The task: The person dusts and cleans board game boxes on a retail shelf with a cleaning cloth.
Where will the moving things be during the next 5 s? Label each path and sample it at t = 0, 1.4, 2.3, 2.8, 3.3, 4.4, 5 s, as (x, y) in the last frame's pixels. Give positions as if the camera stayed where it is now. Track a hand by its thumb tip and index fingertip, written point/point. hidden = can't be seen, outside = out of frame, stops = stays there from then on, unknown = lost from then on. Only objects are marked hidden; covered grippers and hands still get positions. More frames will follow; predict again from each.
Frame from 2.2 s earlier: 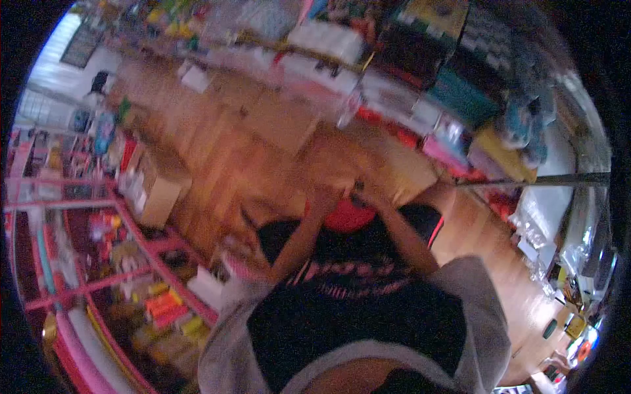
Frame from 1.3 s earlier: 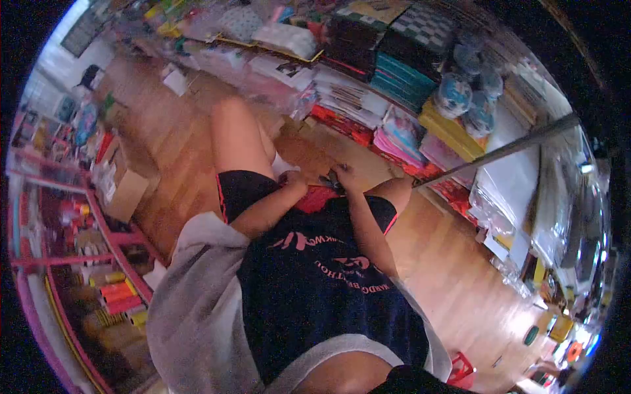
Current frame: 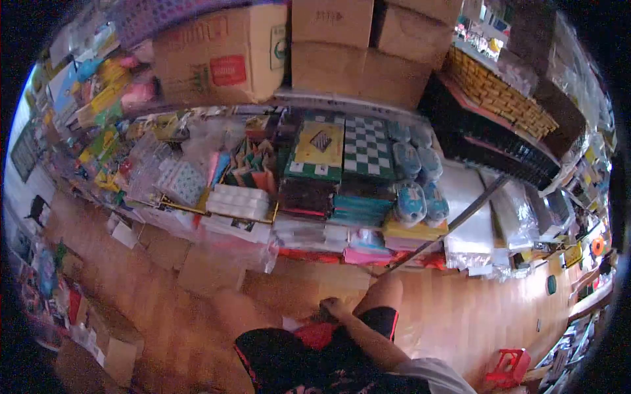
gray cleaning cloth: (326, 314) (335, 301) (324, 315) (325, 314) (325, 312) (284, 220) (303, 153)
green and yellow chess box: (318, 148) (318, 148) (318, 148) (318, 153) (313, 177) (302, 198) (302, 205)
left hand: (327, 275)/(348, 246) (485, 355)/(496, 350) (298, 175)/(284, 189) (308, 164)/(306, 166) (299, 198)/(289, 194) (269, 241)/(285, 234) (273, 242)/(284, 235)
right hand: (319, 302)/(320, 303) (322, 304)/(324, 307) (316, 307)/(321, 308) (317, 308)/(320, 310) (317, 313)/(321, 306) (285, 237)/(274, 215) (296, 155)/(298, 141)

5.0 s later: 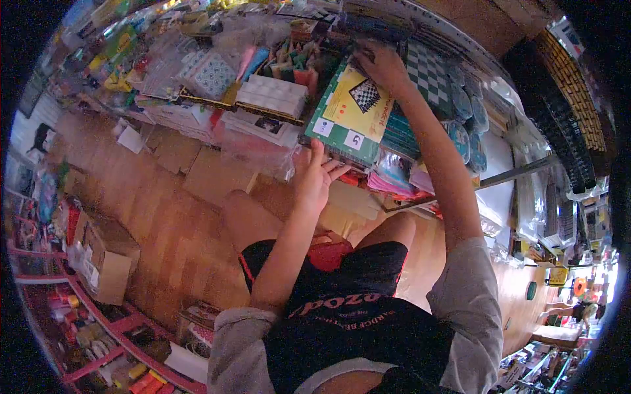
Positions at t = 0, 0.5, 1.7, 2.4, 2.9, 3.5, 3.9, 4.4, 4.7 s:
gray cleaning cloth: (363, 56) (355, 134) (373, 74) (374, 75) (373, 73) (374, 73) (375, 72) (374, 73) (354, 93)
left hand: (315, 141)/(325, 137) (317, 144)/(327, 141) outside/(438, 390) (434, 390)/(444, 374) (410, 370)/(417, 363) (409, 377)/(418, 369) (414, 361)/(425, 353) (349, 137)/(337, 132) (351, 137)/(342, 132)
right hand: (356, 57)/(360, 43) (353, 148)/(344, 124) (367, 75)/(379, 66) (365, 77)/(380, 64) (367, 75)/(379, 64) (366, 76)/(379, 65) (366, 75)/(379, 64) (366, 75)/(380, 66) (349, 99)/(360, 81)

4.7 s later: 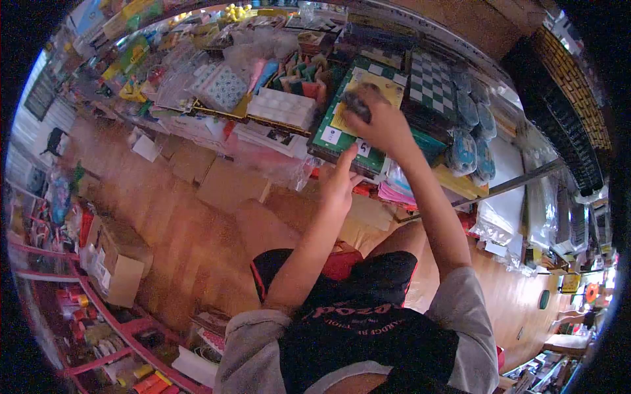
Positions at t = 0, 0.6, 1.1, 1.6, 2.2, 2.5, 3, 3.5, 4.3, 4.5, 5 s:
gray cleaning cloth: (357, 104) (369, 56) (367, 127) (280, 264) (313, 194) (320, 176) (331, 169) (329, 194) (330, 206) (331, 215) (348, 189)
green and yellow chess box: (361, 113) (361, 115) (296, 174) (299, 213) (296, 224) (301, 218) (297, 224) (290, 239) (281, 233) (282, 234) (288, 209)
left hand: (354, 148)/(347, 143) (356, 154)/(352, 152) (293, 237)/(283, 220) (292, 265)/(278, 251) (294, 259)/(278, 254) (293, 261)/(277, 254) (288, 269)/(274, 255) (282, 270)/(255, 239) (296, 232)/(274, 223) (290, 232)/(270, 222) (277, 224)/(260, 210)
right hand: (352, 111)/(363, 92) (362, 58)/(374, 48) (359, 122)/(364, 107) (281, 266)/(270, 254) (308, 196)/(305, 186) (317, 179)/(315, 168) (324, 167)/(324, 161) (323, 191)/(326, 183) (328, 197)/(324, 189) (331, 205)/(329, 200) (354, 172)/(344, 164)

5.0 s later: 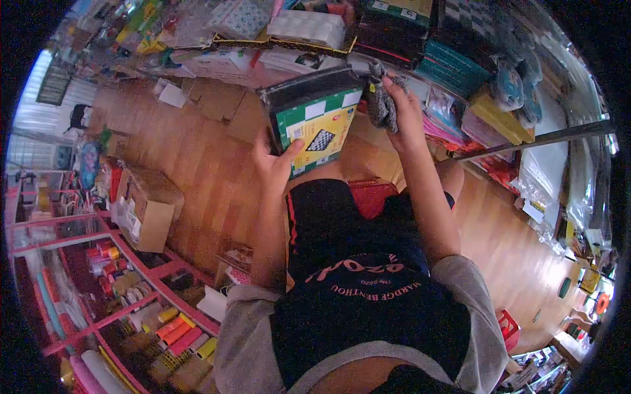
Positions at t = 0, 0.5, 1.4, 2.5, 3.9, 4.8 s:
gray cleaning cloth: (382, 100) (338, 123) (366, 154) (374, 187) (360, 93) (347, 157)
green and yellow chess box: (314, 123) (273, 119) (286, 129) (334, 133) (337, 132) (303, 114)
left hand: (300, 138)/(281, 124) (252, 137)/(243, 125) (255, 135)/(275, 116) (311, 140)/(334, 128) (309, 190)/(277, 159) (309, 120)/(299, 96)
right hand: (387, 80)/(376, 73) (338, 121)/(336, 99) (374, 149)/(384, 113) (369, 191)/(388, 161) (343, 94)/(345, 78) (340, 159)/(339, 148)

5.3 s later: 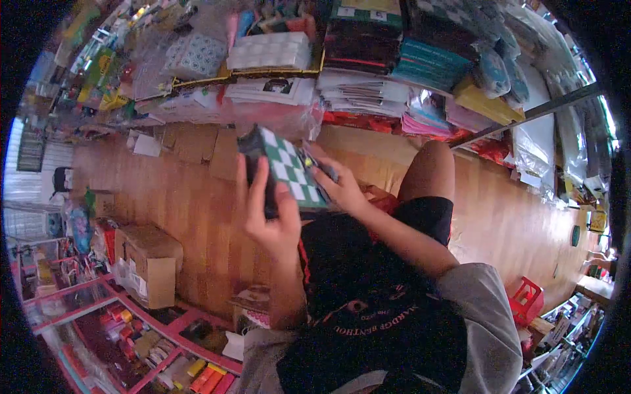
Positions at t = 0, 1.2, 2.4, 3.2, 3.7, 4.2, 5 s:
gray cleaning cloth: (319, 167) (388, 180) (406, 193) (412, 194) (416, 195) (403, 187) (406, 186)
green and yellow chess box: (284, 172) (277, 193) (513, 32) (500, 30) (492, 18) stops
green and yellow chess box: (449, 12) (449, 12) (449, 12) (449, 12) (449, 12) outside (456, 19)
left hand: (283, 183)/(266, 158) (228, 218)/(226, 208) (534, 65)/(523, 54) (532, 69)/(530, 73) (523, 47)/(526, 64) (479, 55)/(465, 7) (459, 79)/(478, 37)
right hand: (314, 174)/(312, 157) (387, 174)/(379, 171) (405, 182)/(402, 172) (405, 185)/(397, 177) (408, 187)/(403, 177) (405, 182)/(399, 172) (409, 180)/(403, 172)

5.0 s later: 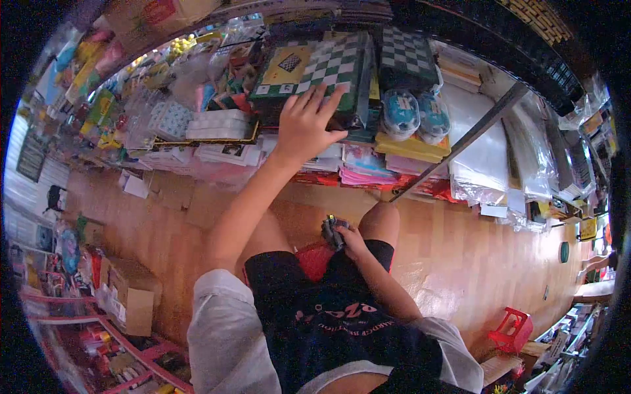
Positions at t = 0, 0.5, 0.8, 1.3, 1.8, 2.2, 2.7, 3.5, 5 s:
gray cleaning cloth: (334, 232) (354, 216) (320, 217) (276, 214) (343, 178) (368, 208) (265, 262) (259, 209) (277, 179)
green and yellow chess box: (337, 77) (284, 153) (293, 179) (305, 204) (292, 212) (248, 209) (249, 219) (241, 232) (239, 237)
left hand: (340, 132)/(344, 90) (217, 193)/(231, 172) (243, 206)/(253, 195) (255, 217)/(265, 206) (247, 222)/(259, 212) (242, 256)/(225, 237) (258, 266)/(243, 240) (242, 278)/(230, 251) (233, 282)/(236, 260)
right hand: (336, 227)/(332, 220) (363, 210)/(359, 202) (321, 224)/(326, 200) (285, 226)/(271, 199) (343, 185)/(344, 165) (370, 205)/(373, 196) (269, 263)/(258, 248) (264, 217)/(256, 205) (269, 177)/(272, 172)

